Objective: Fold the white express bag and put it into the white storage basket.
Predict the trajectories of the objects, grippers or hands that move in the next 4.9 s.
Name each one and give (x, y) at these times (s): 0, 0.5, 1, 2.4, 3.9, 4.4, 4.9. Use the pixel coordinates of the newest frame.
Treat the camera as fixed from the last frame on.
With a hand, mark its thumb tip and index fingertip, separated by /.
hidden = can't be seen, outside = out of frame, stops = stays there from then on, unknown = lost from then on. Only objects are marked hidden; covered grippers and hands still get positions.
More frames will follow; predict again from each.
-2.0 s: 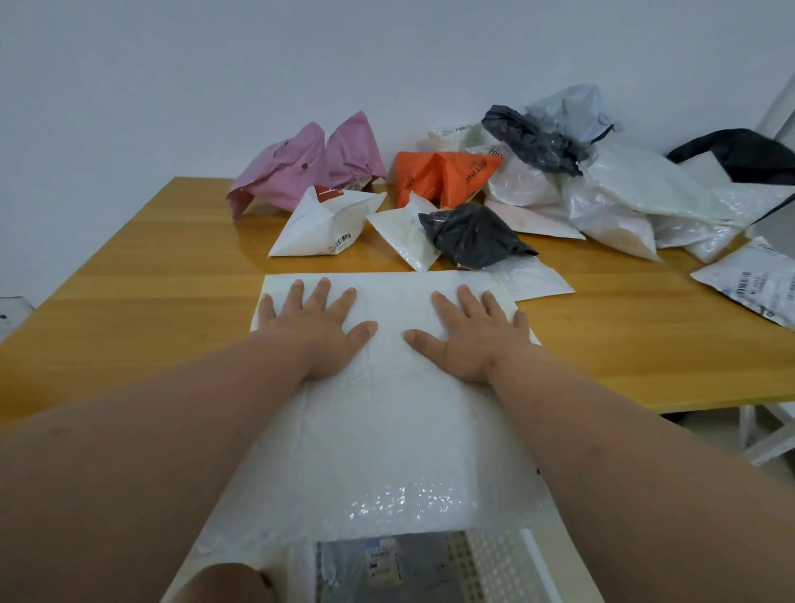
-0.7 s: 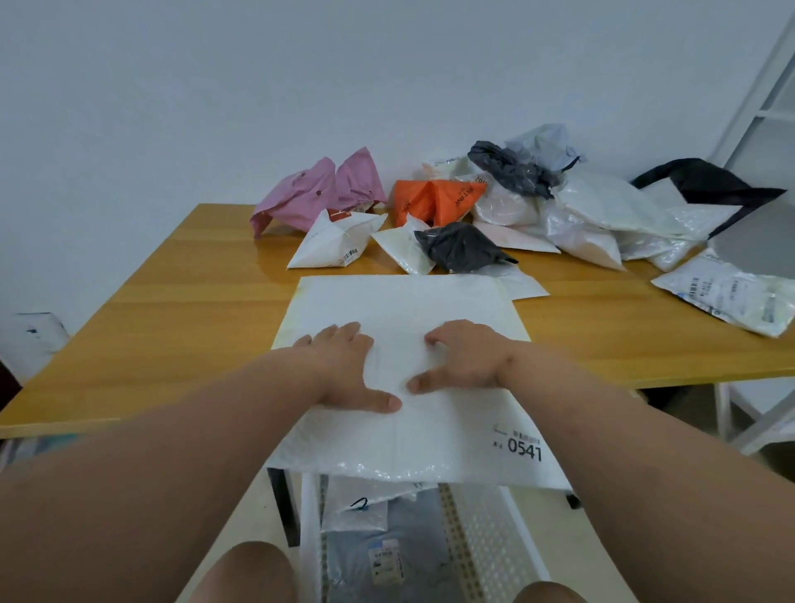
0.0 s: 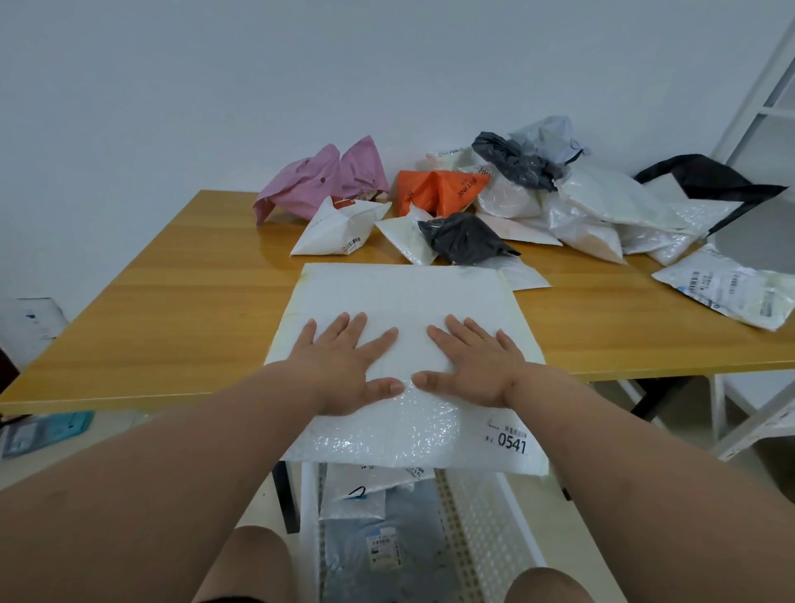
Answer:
large white bubble mailer: (405, 356) (408, 346) (392, 310) (413, 275) (363, 309) (361, 313) (362, 325)
left hand: (400, 381)/(394, 325) (399, 362)/(377, 317) (387, 332)/(374, 300) (347, 280)/(360, 258) (370, 363)/(352, 318) (386, 358)/(372, 316) (364, 351)/(355, 317)
right hand: (413, 373)/(429, 322) (418, 353)/(431, 307) (407, 334)/(418, 313) (452, 309)/(423, 284) (432, 300)/(444, 281) (399, 348)/(427, 317) (417, 350)/(433, 326)

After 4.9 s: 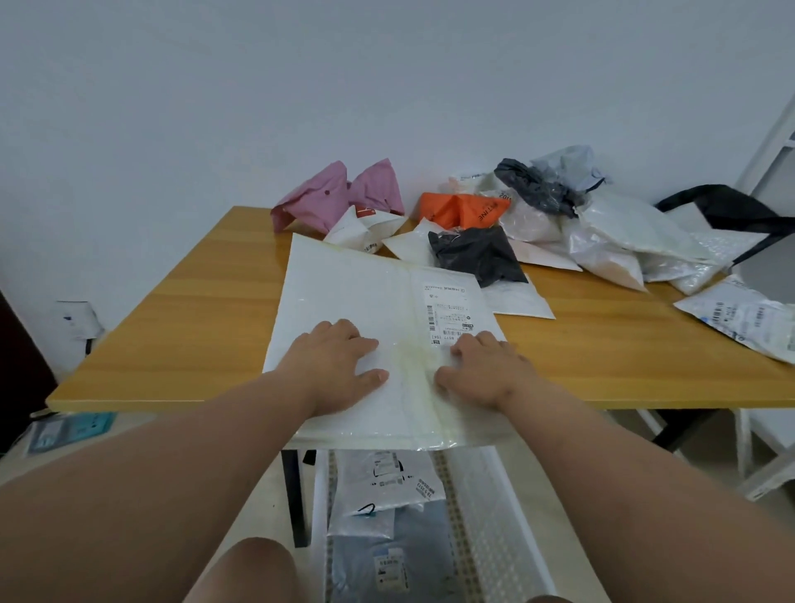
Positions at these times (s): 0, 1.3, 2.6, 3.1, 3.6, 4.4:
large white bubble mailer: (385, 342) (385, 353) (382, 364) (376, 370) (374, 369) (392, 361)
left hand: (387, 367)/(378, 334) (377, 327)/(360, 316) (377, 308)/(350, 284) (379, 310)/(344, 276) (379, 303)/(349, 277) (384, 340)/(361, 303)
right hand: (438, 369)/(454, 346) (391, 320)/(418, 306) (385, 316)/(401, 296) (378, 311)/(399, 296) (388, 309)/(393, 288) (402, 333)/(427, 303)

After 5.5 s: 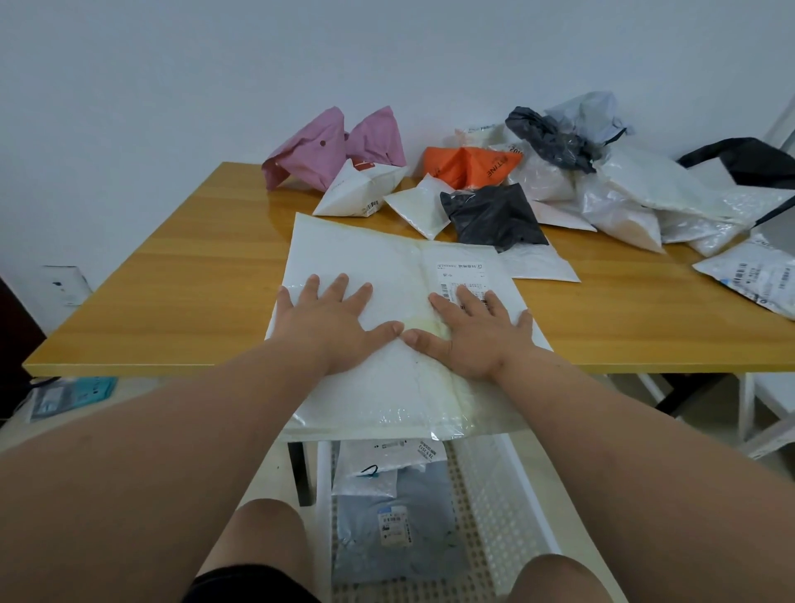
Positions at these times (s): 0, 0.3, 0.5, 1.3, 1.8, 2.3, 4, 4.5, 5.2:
large white bubble mailer: (395, 323) (401, 323) (403, 324) (399, 339) (420, 430) outside (416, 507) (411, 503) (402, 475)
left hand: (398, 320)/(368, 280) (384, 310)/(356, 284) (377, 314)/(357, 287) (285, 292)/(268, 294) (305, 342)/(297, 346) (290, 536)/(275, 587) (354, 479)/(347, 432) (365, 476)/(361, 461) (386, 462)/(373, 441)
right hand: (406, 329)/(432, 294) (478, 315)/(499, 307) (483, 321)/(518, 300) (546, 303)/(539, 289) unknown

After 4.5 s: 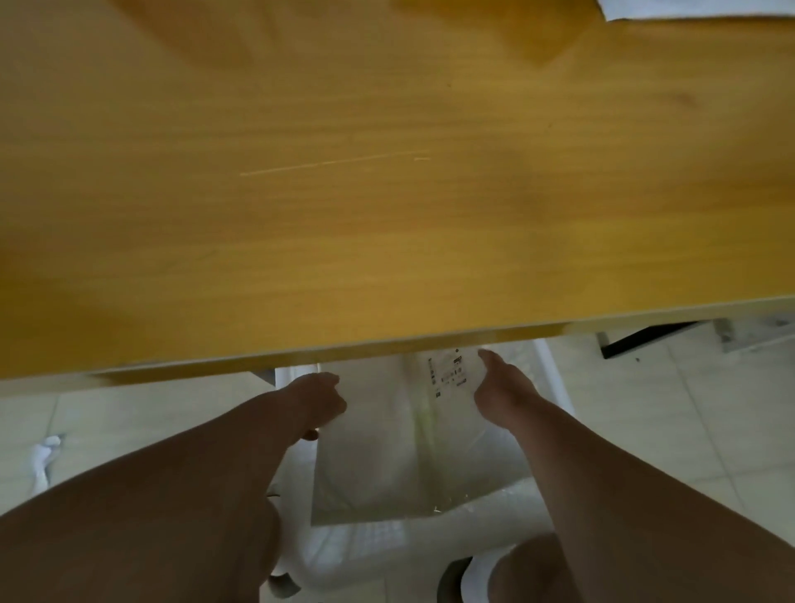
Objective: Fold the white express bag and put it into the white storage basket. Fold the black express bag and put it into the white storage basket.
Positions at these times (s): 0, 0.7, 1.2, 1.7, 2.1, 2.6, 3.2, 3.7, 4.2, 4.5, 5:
large white bubble mailer: (404, 423) (392, 389) stops
left hand: (339, 399)/(336, 373) (350, 421)/(335, 374) (362, 522)/(326, 470) outside outside outside outside unknown
right hand: (495, 384)/(484, 343) (468, 402)/(474, 380) (450, 447)/(447, 393) outside outside outside outside unknown

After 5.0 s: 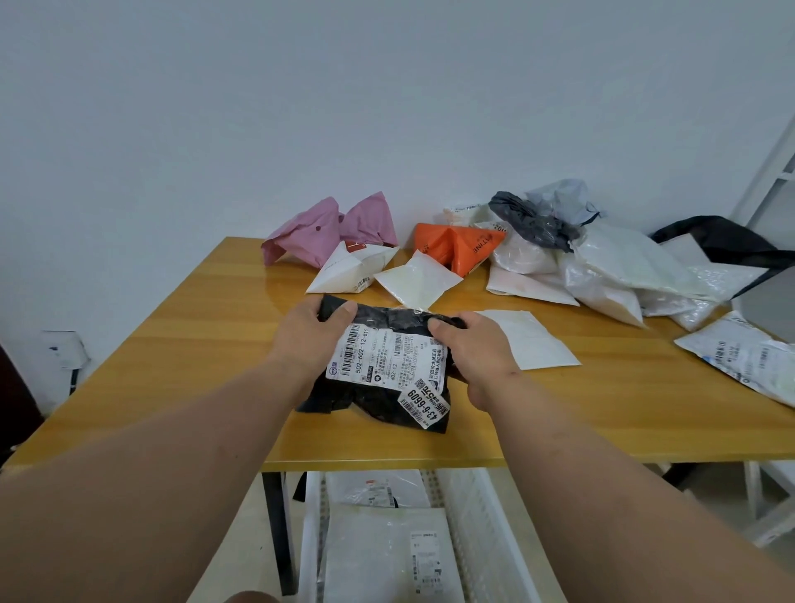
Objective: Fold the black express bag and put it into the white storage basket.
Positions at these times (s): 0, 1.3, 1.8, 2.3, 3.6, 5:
small black express bag with label: (383, 364) (390, 399) (391, 401) (391, 403) (375, 404) (371, 401)
left hand: (350, 298)/(348, 312) (389, 365)/(379, 342) (388, 386)/(377, 353) (386, 392)/(376, 356) (362, 390)/(381, 367) (374, 391)/(363, 351)
right hand: (429, 321)/(431, 332) (418, 353)/(414, 338) (396, 386)/(408, 361) (396, 392)/(407, 364) (387, 393)/(399, 379) (375, 385)/(379, 350)

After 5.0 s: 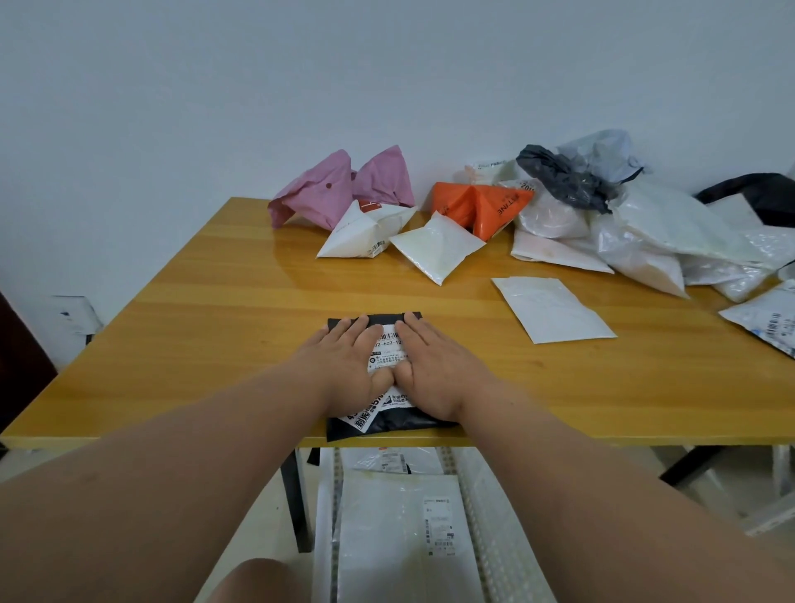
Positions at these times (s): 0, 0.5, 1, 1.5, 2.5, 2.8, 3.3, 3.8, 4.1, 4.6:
left hand: (392, 363)/(379, 320) (389, 356)/(378, 317) (385, 350)/(375, 313) (383, 355)/(380, 323) (386, 367)/(383, 329) (374, 374)/(393, 363) (397, 374)/(393, 338) (396, 375)/(391, 337) (398, 378)/(391, 338) (395, 355)/(377, 329)
right hand: (393, 357)/(397, 318) (392, 354)/(396, 322) (395, 349)/(396, 323) (397, 346)/(398, 320) (393, 378)/(402, 339) (382, 374)/(403, 346) (406, 367)/(405, 335) (403, 369)/(403, 333) (407, 361)/(409, 354) (402, 355)/(401, 328)

